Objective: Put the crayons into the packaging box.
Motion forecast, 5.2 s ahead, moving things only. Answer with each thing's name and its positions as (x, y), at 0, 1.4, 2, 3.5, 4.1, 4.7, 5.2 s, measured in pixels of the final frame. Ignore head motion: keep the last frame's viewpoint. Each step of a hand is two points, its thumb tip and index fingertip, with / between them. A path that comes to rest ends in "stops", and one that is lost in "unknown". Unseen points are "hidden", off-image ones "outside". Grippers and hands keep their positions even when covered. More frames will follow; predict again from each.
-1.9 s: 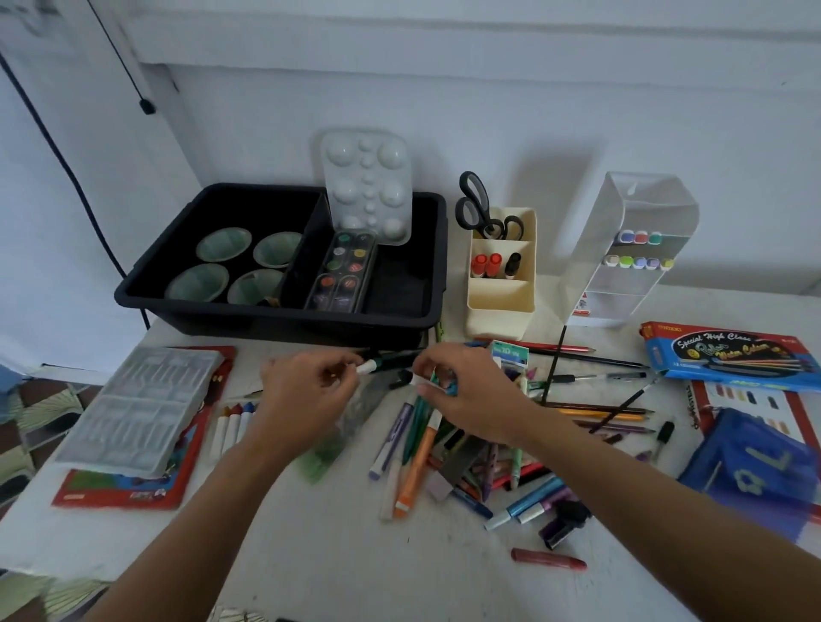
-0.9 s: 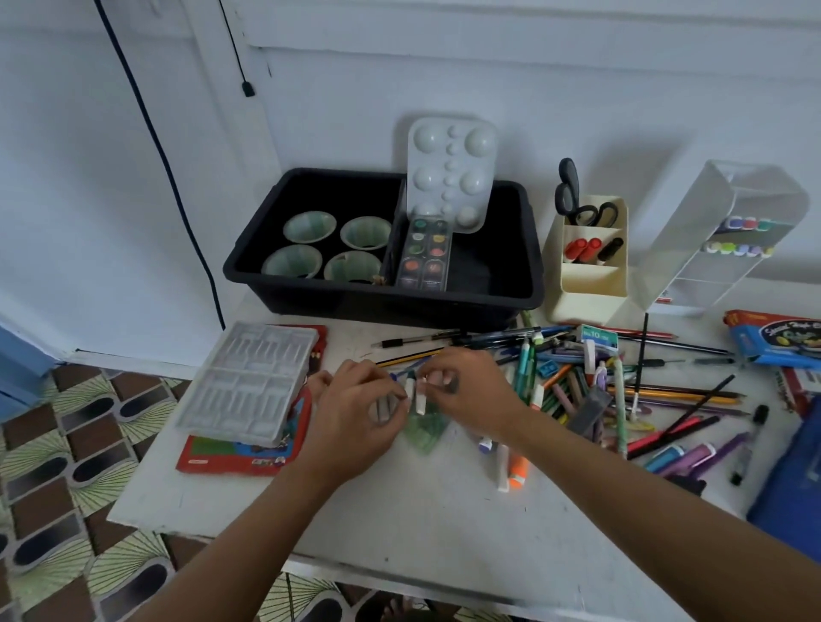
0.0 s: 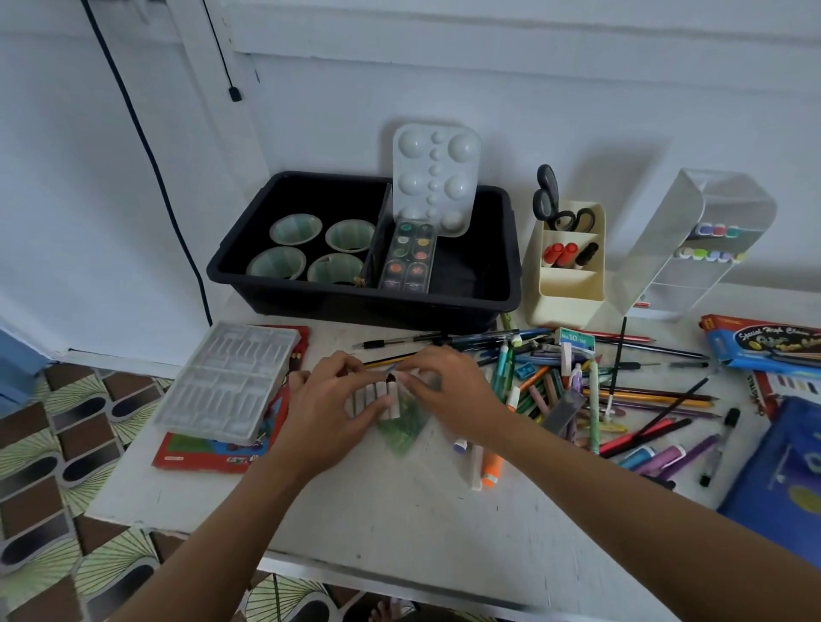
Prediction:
white crayon with pale tip: hidden (481, 450) (483, 443) (403, 400) stops
left hand: (392, 395)/(385, 375) (496, 422)/(484, 420) (478, 438)/(485, 425) (391, 397)/(402, 376) (400, 378)/(404, 375) (498, 361)/(500, 324) (514, 367)/(496, 356)
right hand: (400, 372)/(394, 368) (581, 357)/(567, 353) (512, 424)/(498, 402) (403, 409)/(403, 395) (415, 398)/(408, 384) (522, 377)/(515, 356) (527, 348)/(505, 330)

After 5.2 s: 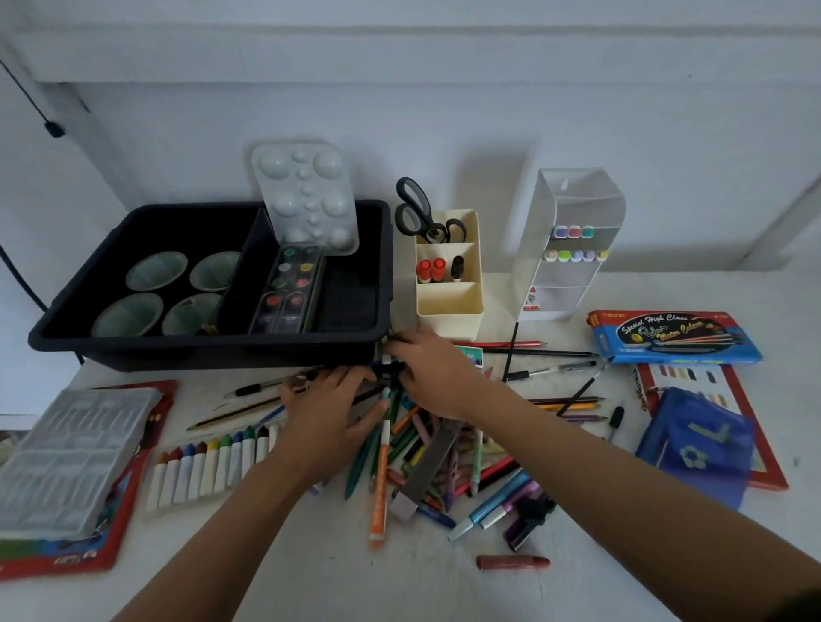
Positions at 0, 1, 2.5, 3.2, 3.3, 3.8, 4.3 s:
white crayon with orange tip: hidden (334, 400) (282, 456) (284, 445) stops
flat grey case with pale cap: (427, 468) (427, 468) hidden (436, 458) (455, 441) (523, 401) (551, 400)
left hand: (385, 401)/(377, 387) (268, 392)/(290, 384) (287, 463)/(309, 437) (398, 478)/(404, 440) (398, 467)/(403, 432) (436, 443)/(452, 407) (463, 423)/(468, 407)
right hand: (408, 373)/(388, 355) (336, 398)/(335, 387) (345, 433)/(331, 426) (449, 460)/(435, 433) (461, 444)/(455, 420) (523, 406)/(526, 378) (544, 404)/(543, 382)

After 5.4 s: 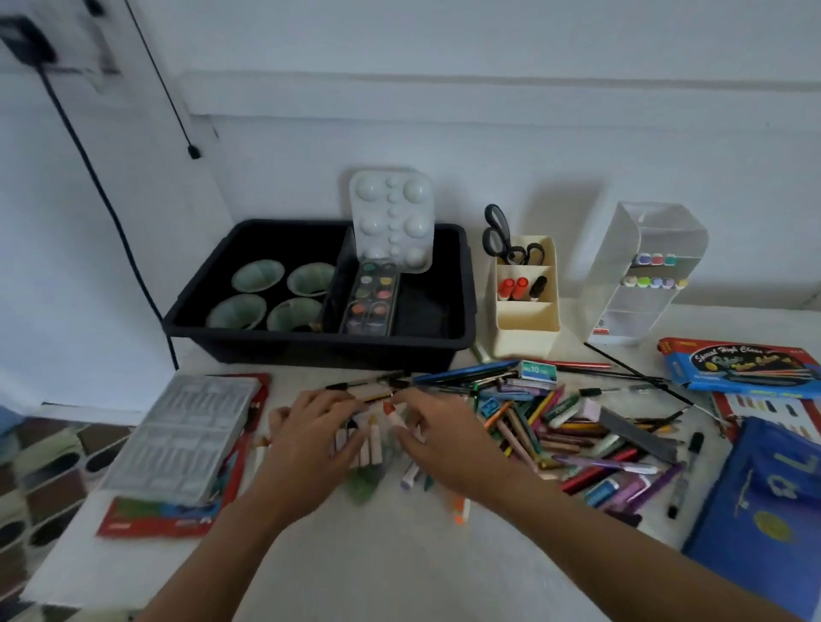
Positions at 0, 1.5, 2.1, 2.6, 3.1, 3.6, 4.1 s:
clear tray of crayons: (340, 442) (336, 449) (328, 449) (387, 447) (580, 432) (689, 433) (674, 438)
white crayon with red tip: (396, 418) (386, 434) (383, 431) hidden hidden hidden hidden
left hand: (367, 424)/(367, 403) (345, 462)/(341, 417) (342, 473)/(341, 426) (388, 485)/(402, 413) (596, 463)/(577, 436) (703, 436)/(655, 393) (697, 468)/(657, 389)
right hand: (394, 424)/(386, 400) (372, 448)/(378, 421) (368, 444)/(376, 394) (439, 415)/(428, 399) (635, 419)/(617, 402) (720, 411)/(707, 399) (712, 405)/(695, 391)

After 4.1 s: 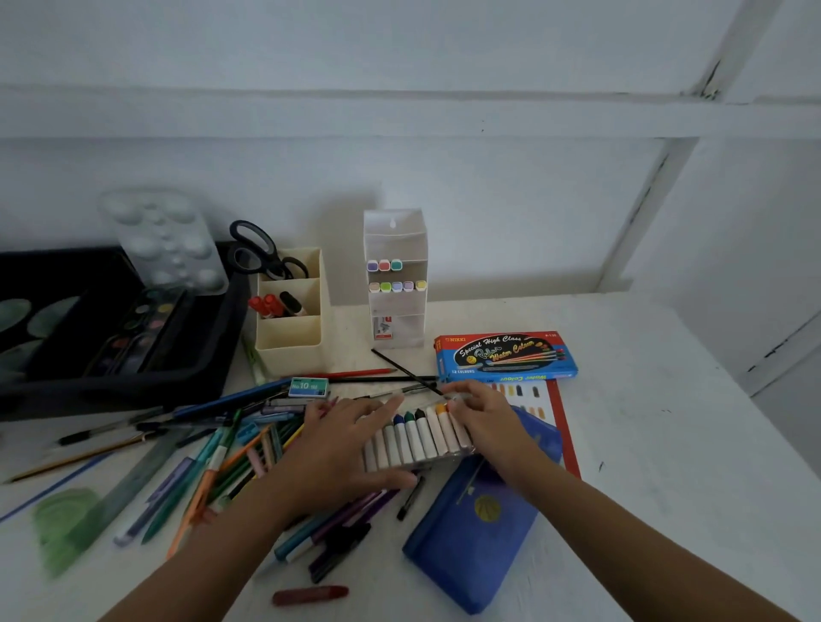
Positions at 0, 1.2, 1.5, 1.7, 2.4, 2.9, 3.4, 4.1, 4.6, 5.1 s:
clear tray of crayons: (400, 440) (365, 389) (358, 401) (352, 408) (360, 419) (365, 414) (363, 412) (360, 413) (358, 404) (354, 421)
blue and red crayon box: (504, 357) (493, 357) (499, 375) (501, 387) (487, 389) stops
left hand: (412, 468)/(400, 391) (371, 408)/(369, 344) (364, 423)/(361, 359) (356, 431)/(353, 365) (371, 446)/(363, 371) (370, 441)/(371, 366) (370, 437)/(375, 364) (364, 435)/(367, 368) (365, 426)/(361, 360) (359, 443)/(362, 372)
right hand: (452, 399)/(440, 388) (460, 381)/(426, 339) (472, 406)/(440, 380) (456, 419)/(440, 381) (444, 428)/(450, 385) (437, 425)/(435, 374) (432, 430)/(427, 376) (433, 434)/(422, 375) (429, 424)/(424, 364) (423, 435)/(413, 375)

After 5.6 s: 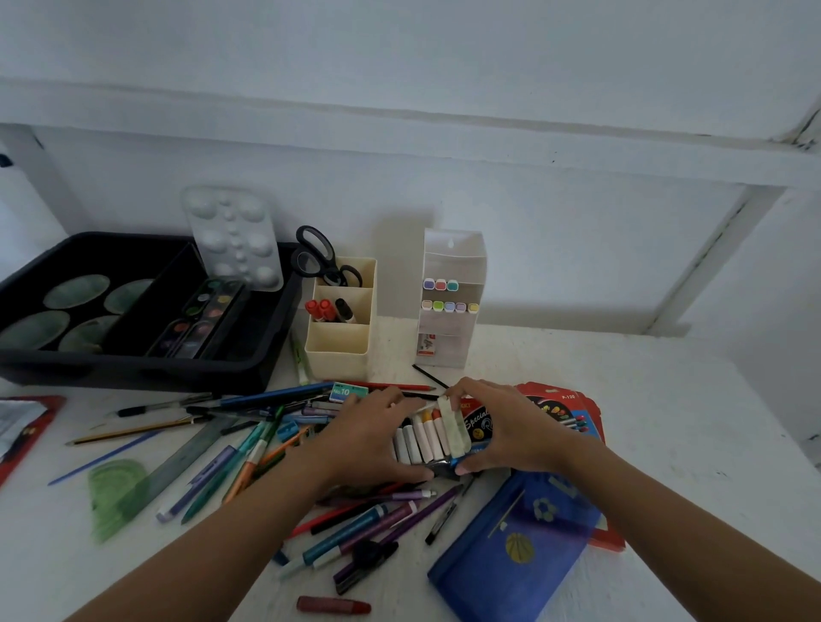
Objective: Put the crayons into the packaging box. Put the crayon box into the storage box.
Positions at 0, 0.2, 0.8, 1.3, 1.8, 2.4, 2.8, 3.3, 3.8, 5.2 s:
clear tray of crayons: (410, 442) (418, 441) (420, 441) (394, 446) (373, 447) (367, 438) (372, 424) (373, 415) hidden hidden
blue and red crayon box: (523, 423) (525, 423) (518, 422) (513, 422) (502, 425) (473, 418) (470, 414) (456, 416) (438, 415) (436, 419)
left hand: (434, 468)/(428, 394) (435, 468)/(433, 399) (442, 467)/(437, 400) (409, 469)/(403, 401) (362, 478)/(355, 394) (364, 468)/(359, 395) (368, 455)/(347, 383) (376, 429)/(382, 393) (393, 422)/(387, 394) (384, 359)/(391, 351)
right hand: (455, 466)/(450, 406) (459, 467)/(453, 407) (451, 469)/(444, 408) (444, 466)/(439, 408) (435, 469)/(431, 408) (407, 466)/(406, 402) (401, 455)/(404, 393) (385, 452)/(392, 389) (370, 449)/(376, 372) (413, 392)/(408, 392)

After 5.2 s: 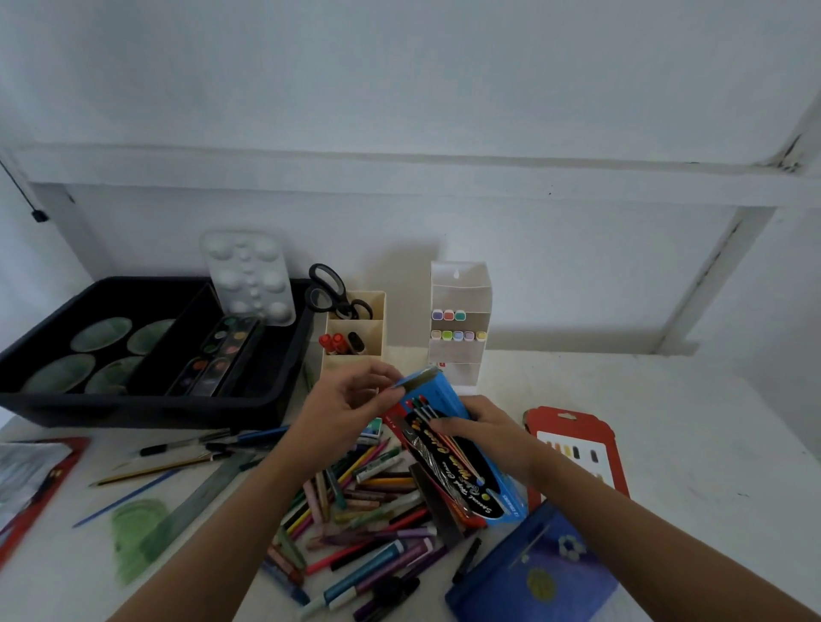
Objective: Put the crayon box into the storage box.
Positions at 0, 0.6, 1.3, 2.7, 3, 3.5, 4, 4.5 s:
blue and red crayon box: (452, 449) (469, 437) (474, 440) (476, 444) (475, 446) (476, 448) (478, 450) (480, 454)
left hand: (399, 392)/(404, 383) (420, 369)/(432, 366) (431, 382)/(437, 373) (423, 391)/(432, 378) (425, 395)/(434, 385) (431, 396)/(435, 392) (439, 401)/(444, 383) (440, 398)/(444, 379)
right hand: (427, 423)/(423, 423) (466, 372)/(453, 349) (466, 362)/(463, 357) (474, 352)/(475, 360) (468, 354)/(472, 363) (466, 352)/(470, 366) (476, 359)/(475, 356) (471, 388)/(473, 357)

